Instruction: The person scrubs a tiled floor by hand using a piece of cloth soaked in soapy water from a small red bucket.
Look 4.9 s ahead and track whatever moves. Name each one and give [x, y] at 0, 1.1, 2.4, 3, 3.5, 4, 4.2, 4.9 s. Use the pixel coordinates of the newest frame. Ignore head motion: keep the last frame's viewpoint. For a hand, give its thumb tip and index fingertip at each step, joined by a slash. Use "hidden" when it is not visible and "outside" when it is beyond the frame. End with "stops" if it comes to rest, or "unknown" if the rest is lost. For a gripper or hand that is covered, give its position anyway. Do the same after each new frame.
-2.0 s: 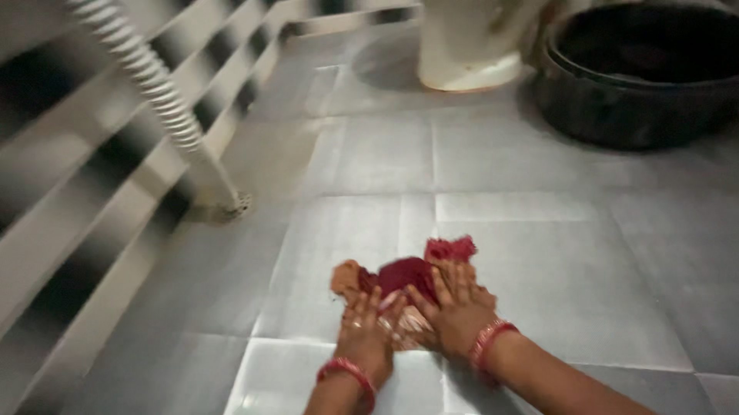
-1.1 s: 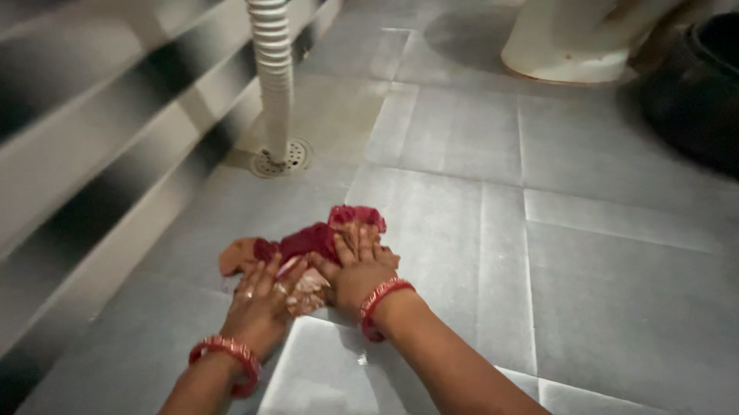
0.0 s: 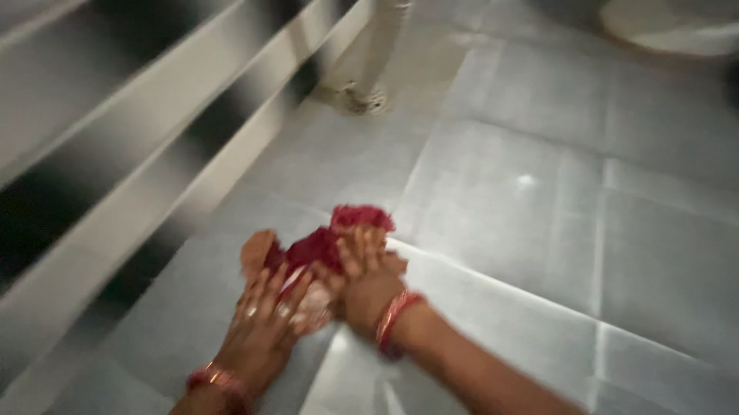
maroon and tan cloth: [316, 263] outside outside outside [61, 390] outside outside outside
left hand: [300, 326]/[306, 274] outside outside outside outside/[68, 393] outside outside outside
right hand: [329, 307]/[316, 264] outside outside outside outside/[72, 368] outside outside outside

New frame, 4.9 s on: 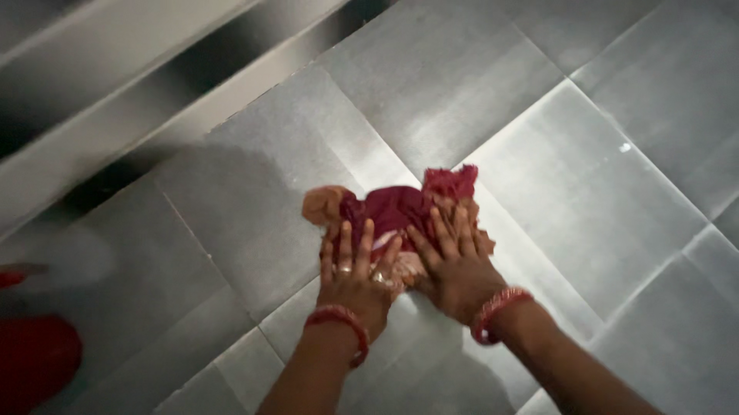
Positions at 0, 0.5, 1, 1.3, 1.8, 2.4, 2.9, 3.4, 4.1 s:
maroon and tan cloth: [396, 221] [432, 176] [442, 182] [462, 200] [487, 149] [496, 197] [542, 287] [596, 239] [546, 356]
left hand: [399, 285]/[398, 237] [430, 237]/[433, 189] [442, 243]/[437, 192] [451, 263]/[461, 215] [475, 199]/[483, 158] [488, 246]/[491, 204] [522, 360]/[537, 307] [590, 293]/[595, 249] outside/[549, 364]
right hand: [405, 279]/[413, 226] [435, 239]/[447, 185] [443, 231]/[455, 185] [465, 261]/[480, 214] [485, 198]/[498, 156] [486, 246]/[508, 201] [527, 361]/[555, 307] [575, 294]/[609, 254] [520, 413]/[564, 371]

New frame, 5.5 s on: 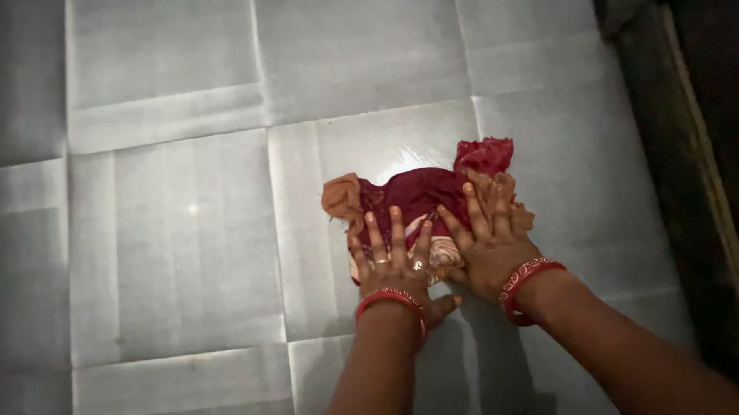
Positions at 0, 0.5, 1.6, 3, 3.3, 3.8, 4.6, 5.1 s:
maroon and tan cloth: [425, 210] [429, 145] [438, 144] [441, 183] [445, 183] [435, 131] [434, 130] [432, 126]
left hand: [462, 303]/[425, 220] [457, 234]/[428, 155] [462, 235]/[435, 149] [473, 277]/[440, 190] [468, 260]/[445, 192] [453, 198]/[435, 143] [448, 192]/[430, 137] [469, 209]/[428, 140]
right hand: [441, 273]/[443, 208] [438, 204]/[444, 145] [438, 199]/[453, 137] [446, 249]/[458, 182] [453, 248]/[461, 182] [443, 196]/[448, 127] [440, 190]/[447, 128] [437, 189]/[440, 122]

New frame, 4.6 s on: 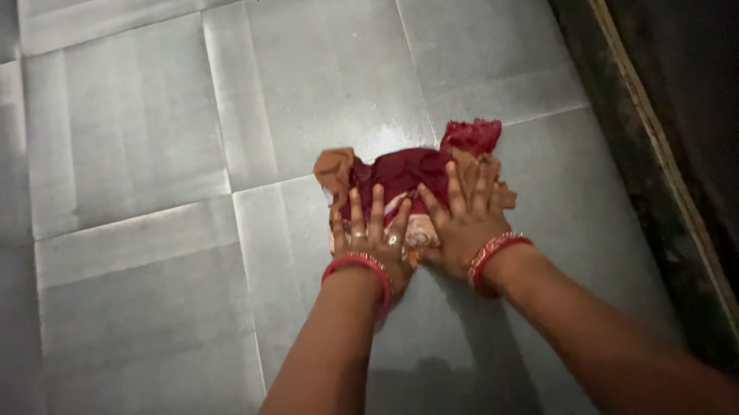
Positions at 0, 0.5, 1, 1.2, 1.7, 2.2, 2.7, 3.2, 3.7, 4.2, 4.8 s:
maroon and tan cloth: [409, 189] [407, 184] [409, 157] [407, 210] [397, 190] [397, 189] [398, 232] [395, 183] [401, 188] [427, 172] [434, 122]
left hand: [422, 258]/[404, 196] [444, 280]/[403, 198] [435, 256]/[403, 162] [439, 321]/[399, 220] [423, 299]/[389, 201] [431, 290]/[393, 193] [426, 351]/[392, 244] [425, 291]/[389, 193] [431, 292]/[399, 196] [444, 245]/[427, 179] [445, 188]/[436, 127]
right hand: [415, 255]/[424, 188] [412, 253]/[417, 181] [405, 225]/[425, 155] [403, 279]/[417, 210] [397, 260]/[408, 189] [398, 253]/[412, 179] [406, 308]/[413, 229] [399, 253]/[406, 179] [405, 254]/[416, 184] [435, 243]/[446, 172] [438, 183]/[454, 119]

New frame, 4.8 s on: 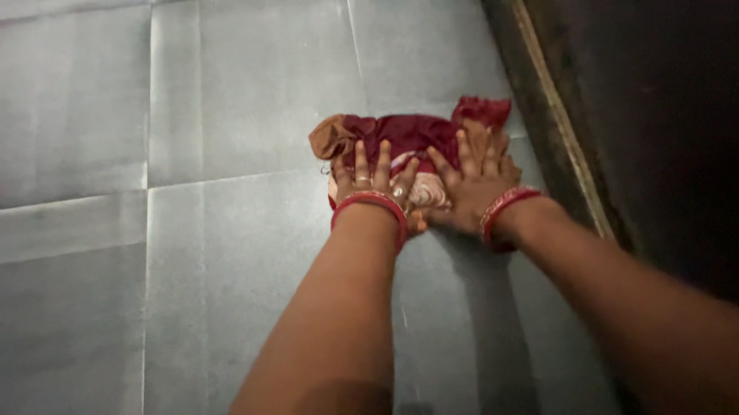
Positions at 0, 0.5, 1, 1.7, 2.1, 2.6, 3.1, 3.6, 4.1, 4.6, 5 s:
maroon and tan cloth: [413, 152] [440, 206] [448, 199] [451, 186] [461, 244] [470, 253] [458, 258] [430, 282] [344, 350] [320, 356] [442, 398]
left hand: [426, 224]/[416, 158] [447, 323]/[437, 216] [435, 281]/[442, 218] [456, 310]/[453, 189] [450, 388]/[460, 255] [445, 403]/[466, 262] [468, 414]/[461, 267] outside/[425, 300] outside/[325, 370] outside/[316, 370] outside/[445, 414]
right hand: [419, 217]/[434, 149] [437, 279]/[459, 209] [440, 278]/[461, 195] [449, 259]/[469, 177] [449, 327]/[481, 239] [463, 330]/[489, 245] [463, 337]/[482, 246] [423, 353]/[457, 272] outside/[358, 341] outside/[340, 343] outside/[464, 409]

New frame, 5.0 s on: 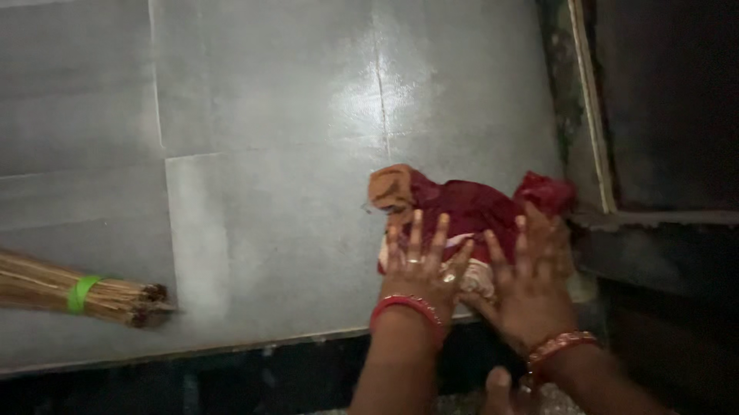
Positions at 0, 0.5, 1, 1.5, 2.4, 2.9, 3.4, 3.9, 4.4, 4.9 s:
maroon and tan cloth: [470, 222] [460, 219] [293, 286] [327, 259] [419, 217] [298, 283] [340, 268] [433, 244] [268, 289] [257, 299]
left hand: [466, 293]/[471, 237] [434, 273]/[457, 235] [257, 360]/[289, 302] [306, 322]/[334, 271] [392, 262]/[408, 241] [270, 346]/[284, 320] [327, 327]/[338, 306] [418, 294]/[429, 276] [239, 369]/[261, 321] [253, 367]/[263, 330]
right hand: [460, 297]/[489, 229] [456, 285]/[474, 215] [310, 343]/[301, 287] [350, 313]/[349, 264] [437, 268]/[432, 224] [318, 328]/[307, 292] [384, 311]/[372, 280] [461, 292]/[454, 250] [304, 323]/[292, 294] [314, 328]/[289, 299]

